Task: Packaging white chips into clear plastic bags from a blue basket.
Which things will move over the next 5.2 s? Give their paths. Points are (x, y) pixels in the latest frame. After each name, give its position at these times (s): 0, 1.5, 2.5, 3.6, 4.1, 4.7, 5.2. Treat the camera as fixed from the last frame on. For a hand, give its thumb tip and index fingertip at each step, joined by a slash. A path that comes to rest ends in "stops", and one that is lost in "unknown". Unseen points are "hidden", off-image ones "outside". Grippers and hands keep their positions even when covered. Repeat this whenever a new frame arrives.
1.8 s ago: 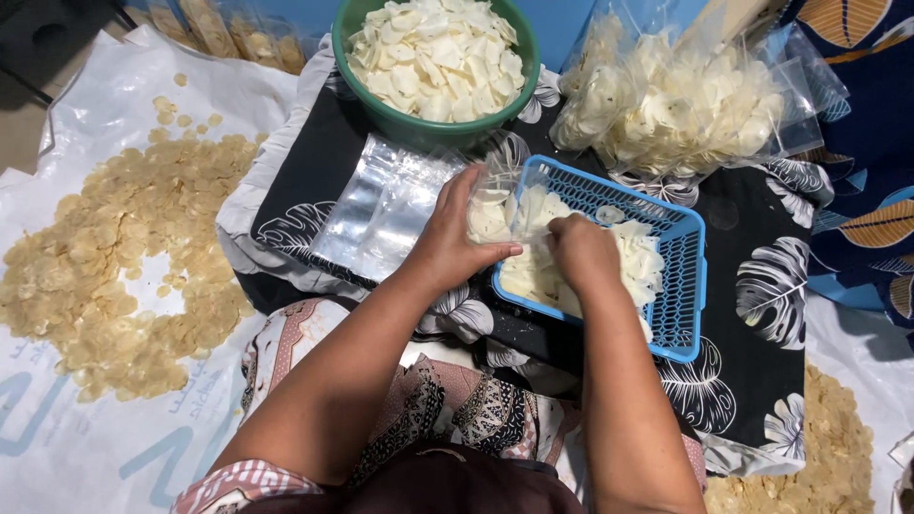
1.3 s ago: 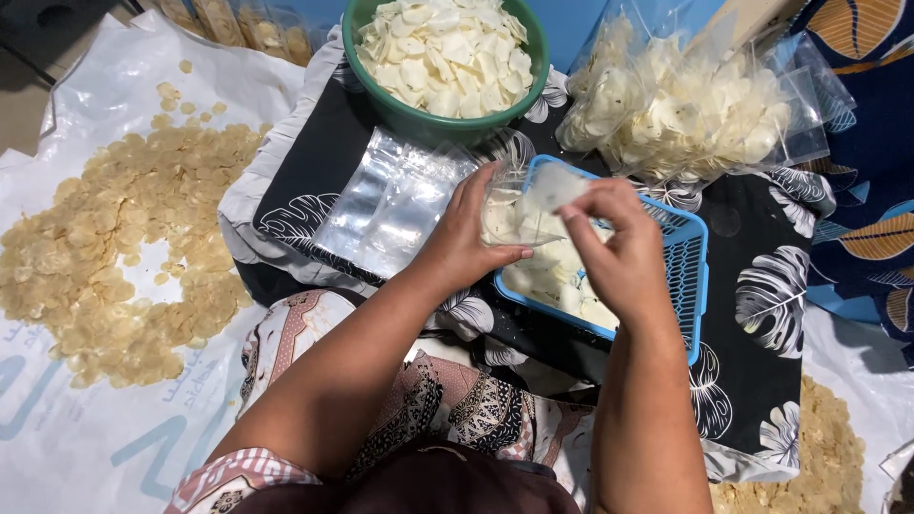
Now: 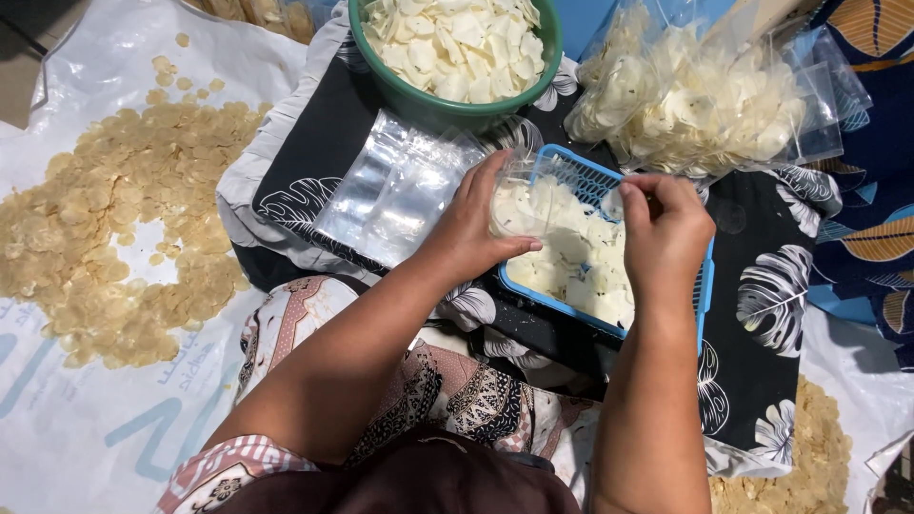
clear plastic bag of white chips: (520, 204) (490, 210) (500, 232) (496, 242) (501, 244) (502, 243) (505, 232)
left hand: (539, 251)/(508, 155) (530, 212)/(467, 122) (503, 199)/(531, 168) (522, 225)/(515, 148) (523, 222)/(519, 179) (522, 217)/(515, 176) (520, 222)/(511, 148)
right hand: (625, 189)/(626, 184) (517, 217)/(523, 172) (533, 205)/(546, 211) (534, 216)/(543, 189) (532, 214)/(540, 191) (551, 211)/(552, 192) (569, 195)/(556, 145)

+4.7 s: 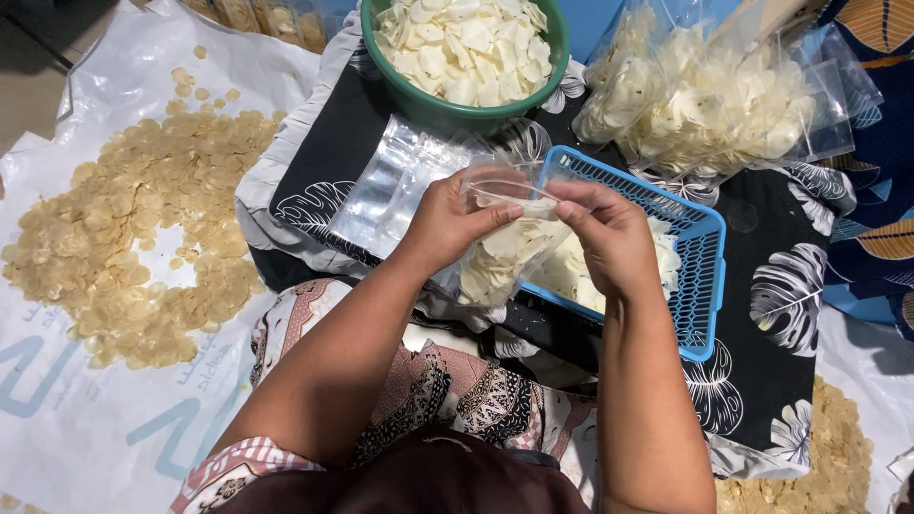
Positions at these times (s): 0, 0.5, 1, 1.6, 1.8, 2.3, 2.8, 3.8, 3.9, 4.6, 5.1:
clear plastic bag of white chips: (504, 241) (511, 230) (513, 246) (523, 244) (526, 243) (531, 244) (527, 243) (524, 246) (525, 246) (525, 246) (756, 191)
left hand: (524, 215)/(516, 174) (521, 220)/(512, 147) (531, 237)/(526, 169) (515, 208)/(528, 162) (508, 197)/(529, 179) (505, 191)/(522, 188) (503, 190)/(519, 184) (516, 202)/(523, 192) (515, 203)/(523, 192) (514, 203)/(522, 194) (501, 177)/(517, 127)
right hand: (552, 208)/(553, 190) (569, 191)/(555, 144) (564, 209)/(562, 169) (570, 199)/(570, 208) (576, 199)/(577, 206) (579, 200)/(579, 208) (577, 200)/(575, 202) (570, 203)/(571, 204) (570, 206)/(571, 204) (564, 212)/(572, 207) (701, 188)/(707, 178)

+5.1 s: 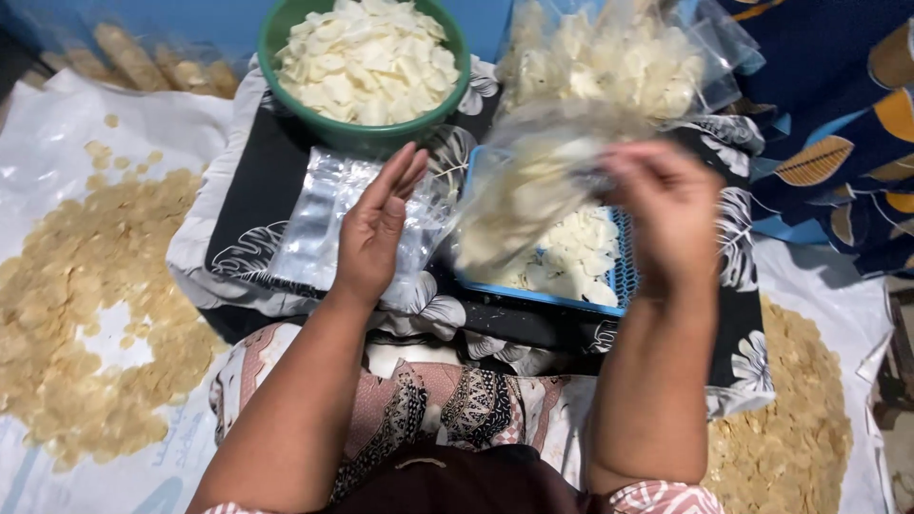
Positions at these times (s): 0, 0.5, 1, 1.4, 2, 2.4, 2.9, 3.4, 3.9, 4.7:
clear plastic bag of white chips: (531, 193) (803, 140) (751, 93) (720, 86) (736, 94) (878, 159) stops
empty clear plastic bag: (374, 221) (374, 221) (374, 221) (374, 221) (374, 221) (374, 221) (406, 179) (397, 174) (493, 212) (501, 173)
left hand: (401, 197)/(410, 144) (459, 199)/(455, 161) (481, 199)/(476, 163) (487, 198)/(485, 160) (469, 195)/(459, 162) (414, 155)/(405, 151) (419, 211)/(374, 152) (354, 174)/(350, 147) (457, 263)/(487, 251) (480, 237)/(473, 182)
right hand: (599, 162)/(602, 152) (837, 173)/(839, 168) (771, 128)/(767, 128) (739, 120)/(743, 118) (729, 141)/(757, 148) (766, 177)/(772, 163) (613, 217)/(612, 201) (572, 238)/(566, 217) (540, 208)/(528, 201) (486, 255)/(480, 205)

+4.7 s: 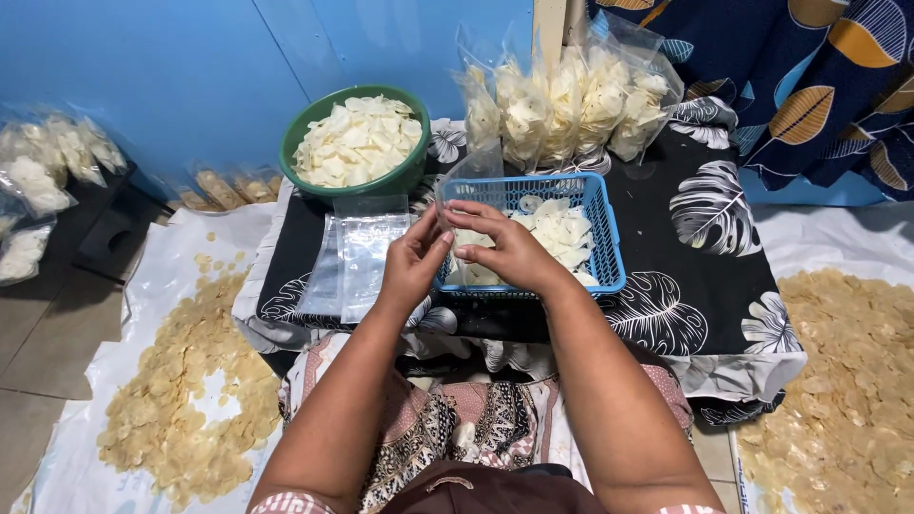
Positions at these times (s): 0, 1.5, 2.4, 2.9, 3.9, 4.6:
empty clear plastic bag: (468, 193) (386, 183) (369, 189) (364, 190) (387, 216) (382, 206)
left hand: (452, 239)/(439, 199) (442, 244)/(429, 212) (436, 243)/(429, 211) (437, 246)/(432, 213) (433, 256)/(418, 210) (448, 268)/(413, 214)

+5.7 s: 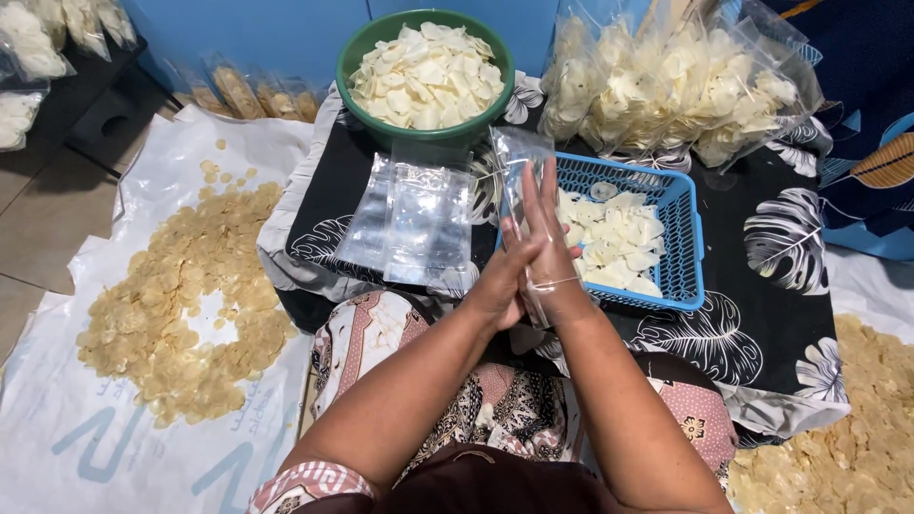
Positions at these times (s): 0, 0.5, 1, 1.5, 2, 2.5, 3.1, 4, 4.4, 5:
empty clear plastic bag: (534, 217) (531, 232) (539, 229) (532, 238) (545, 263) (554, 261) (556, 266) (493, 239) (511, 226) (496, 223)
left hand: (543, 231)/(551, 228) (557, 246)/(553, 234) (570, 268)/(560, 241) (536, 224)/(490, 188) (581, 280)/(538, 233) (519, 216)/(476, 181) (492, 208)/(501, 179) (443, 190)/(443, 163) (459, 203)/(441, 167) (485, 200)/(451, 156)
right hand: (500, 223)/(530, 161) (514, 223)/(510, 182) (507, 208)/(520, 162) (493, 225)/(506, 157) (500, 229)/(501, 169) (532, 214)/(509, 169) (535, 220)/(508, 177) (487, 265)/(476, 221) (505, 236)/(490, 186) (494, 272)/(485, 227)

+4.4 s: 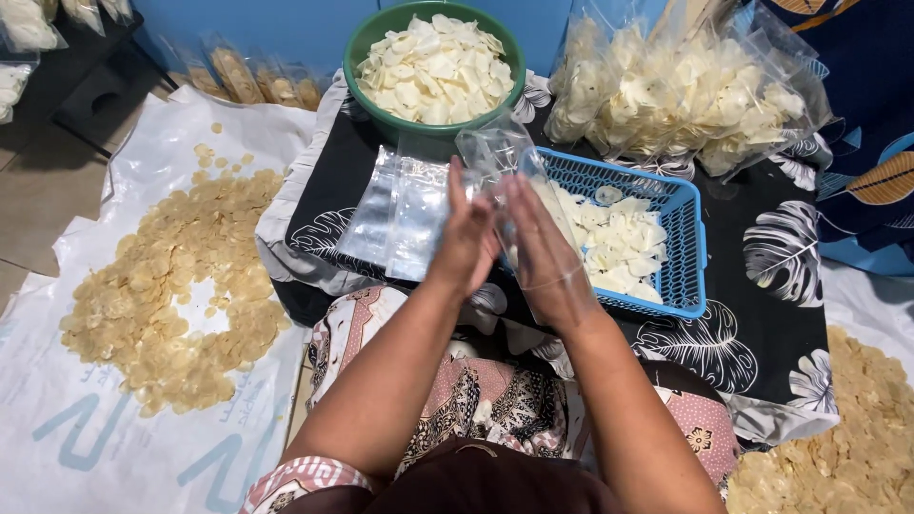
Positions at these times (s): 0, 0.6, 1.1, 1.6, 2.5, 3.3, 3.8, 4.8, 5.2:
empty clear plastic bag: (526, 221) (509, 218) (567, 247) (568, 269) (566, 278) (547, 281) (545, 280) (427, 194) (540, 155)
left hand: (476, 195)/(453, 157) (499, 194)/(465, 147) (572, 259)/(552, 211) (574, 259)/(535, 205) (541, 224)/(507, 159) (496, 191)/(518, 175) (489, 192)/(515, 176) (344, 153)/(343, 143) (453, 172)/(342, 139)
right hand: (518, 231)/(509, 180) (505, 268)/(500, 221) (561, 223)/(573, 166) (555, 207)/(553, 167) (558, 232)/(539, 190) (522, 233)/(525, 186) (516, 234)/(525, 184) (522, 266)/(501, 226) (620, 183)/(614, 186)

